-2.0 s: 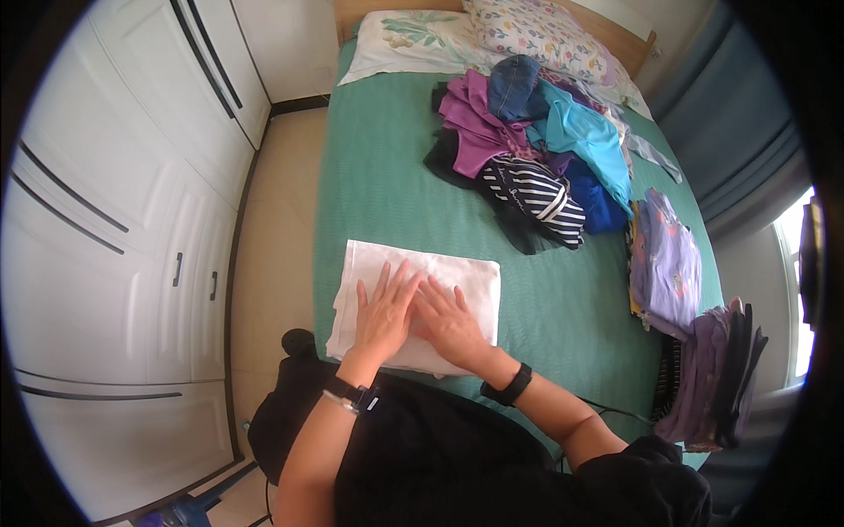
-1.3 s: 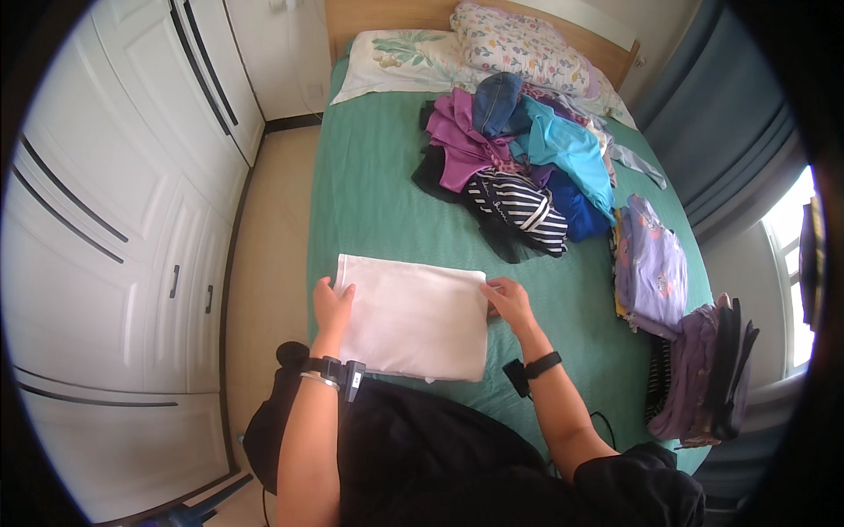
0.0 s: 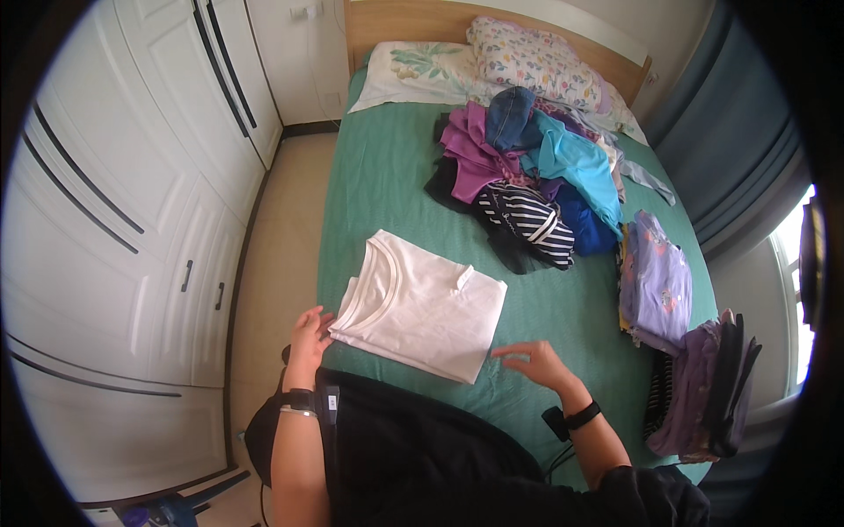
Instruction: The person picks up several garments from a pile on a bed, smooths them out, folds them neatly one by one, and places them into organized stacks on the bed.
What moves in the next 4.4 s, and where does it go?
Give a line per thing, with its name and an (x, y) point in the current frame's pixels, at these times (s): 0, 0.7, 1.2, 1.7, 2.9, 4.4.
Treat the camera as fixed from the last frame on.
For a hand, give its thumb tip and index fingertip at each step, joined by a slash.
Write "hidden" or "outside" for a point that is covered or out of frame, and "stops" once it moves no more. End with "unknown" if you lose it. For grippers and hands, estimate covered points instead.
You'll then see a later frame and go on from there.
white T-shirt: (422, 307) (422, 309) (424, 309) (477, 314) (672, 285) (670, 294)
left hand: (321, 310)/(325, 306) (345, 332)/(336, 331) (340, 330)/(326, 320) (336, 323)/(346, 327) (345, 347)/(349, 346) (339, 349)/(345, 349)
right hand: (505, 368)/(494, 359) (508, 326)/(506, 329) (483, 325)/(478, 329) (507, 306)/(499, 296) (673, 335)/(668, 336) (602, 242)/(606, 234)

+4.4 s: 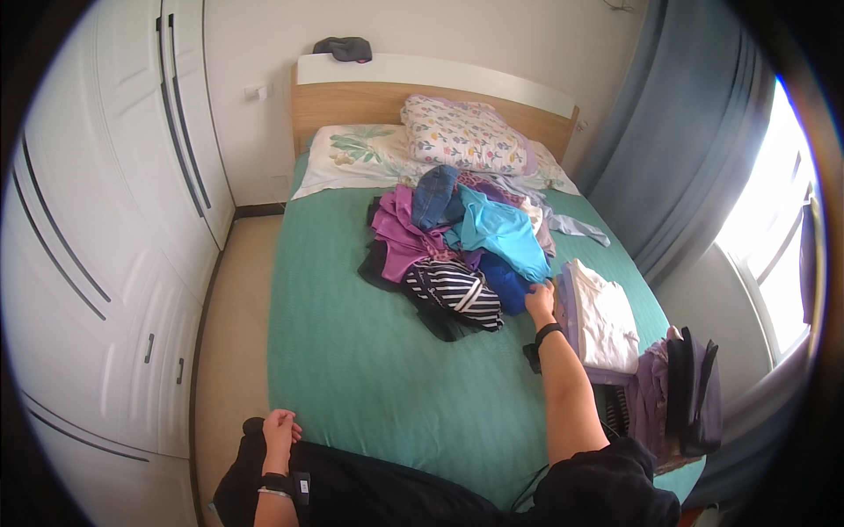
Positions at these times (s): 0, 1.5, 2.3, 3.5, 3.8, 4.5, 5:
black and white striped T-shirt: (483, 310) (459, 343) (512, 324) (433, 445) (433, 445) (433, 445) (396, 405)
navy striped drawstring shorts: (444, 286) (476, 259) (396, 357) (396, 357) (408, 331) (467, 228) (467, 228)
left hand: (290, 415)/(295, 415) (287, 419)/(292, 420) (290, 418)/(294, 419) (291, 420)/(295, 420) (289, 418)/(293, 419) (289, 419)/(293, 419) (330, 431)/(327, 412)
right hand: (529, 297)/(532, 289) (465, 329)/(465, 302) (579, 259)/(575, 249) (404, 397)/(410, 372) (416, 352)/(421, 345) (434, 390)/(440, 384) (439, 402)/(426, 358)

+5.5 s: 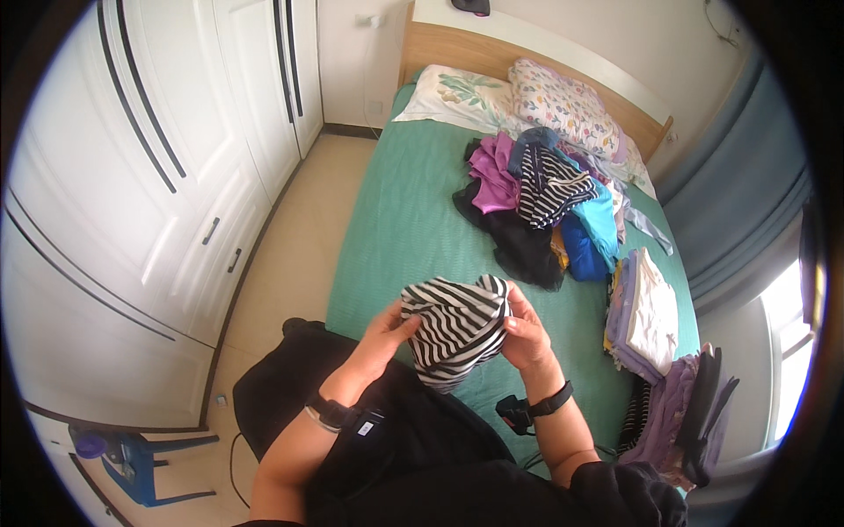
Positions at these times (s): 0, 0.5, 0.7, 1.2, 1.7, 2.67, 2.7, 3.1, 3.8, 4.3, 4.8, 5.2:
black and white striped T-shirt: (455, 327) (438, 327) (434, 348) (391, 351) (416, 297) (423, 331) (415, 336) (399, 352) (418, 332) (429, 323) (532, 306) (571, 312)
left hand: (421, 321)/(427, 304) (360, 312)/(376, 292) (375, 340)/(397, 321) (300, 321)/(321, 304) (275, 258)/(286, 236) (392, 271)/(387, 253) (398, 277)/(392, 259) (376, 307)/(371, 290) (379, 299)/(377, 290) (358, 296)/(365, 272) (448, 351)/(435, 295) (436, 343)/(438, 326)
right hand: (508, 320)/(495, 287) (542, 287)/(540, 289) (504, 309)/(516, 286) (441, 350)/(440, 344) (474, 224)/(464, 213) (512, 181)/(517, 143) (496, 192)/(500, 133) (440, 283)/(410, 236) (443, 284)/(437, 266) (472, 191)/(458, 195) (673, 109)/(620, 124) (726, 114)/(682, 124)

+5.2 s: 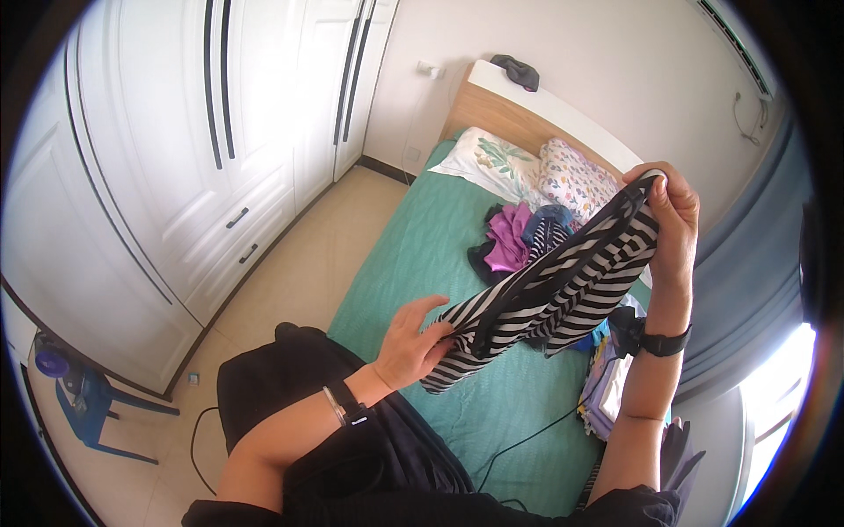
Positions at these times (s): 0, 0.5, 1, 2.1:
black and white striped T-shirt: (554, 292) (513, 247) (519, 211) (449, 299)
left hand: (442, 341)/(449, 322) (369, 128)/(369, 129) (377, 44)/(380, 40) (401, 210)/(396, 208)
right hand: (656, 173)/(630, 182) (660, 189)/(653, 201) (667, 188)/(658, 194) (515, 244)/(516, 244)

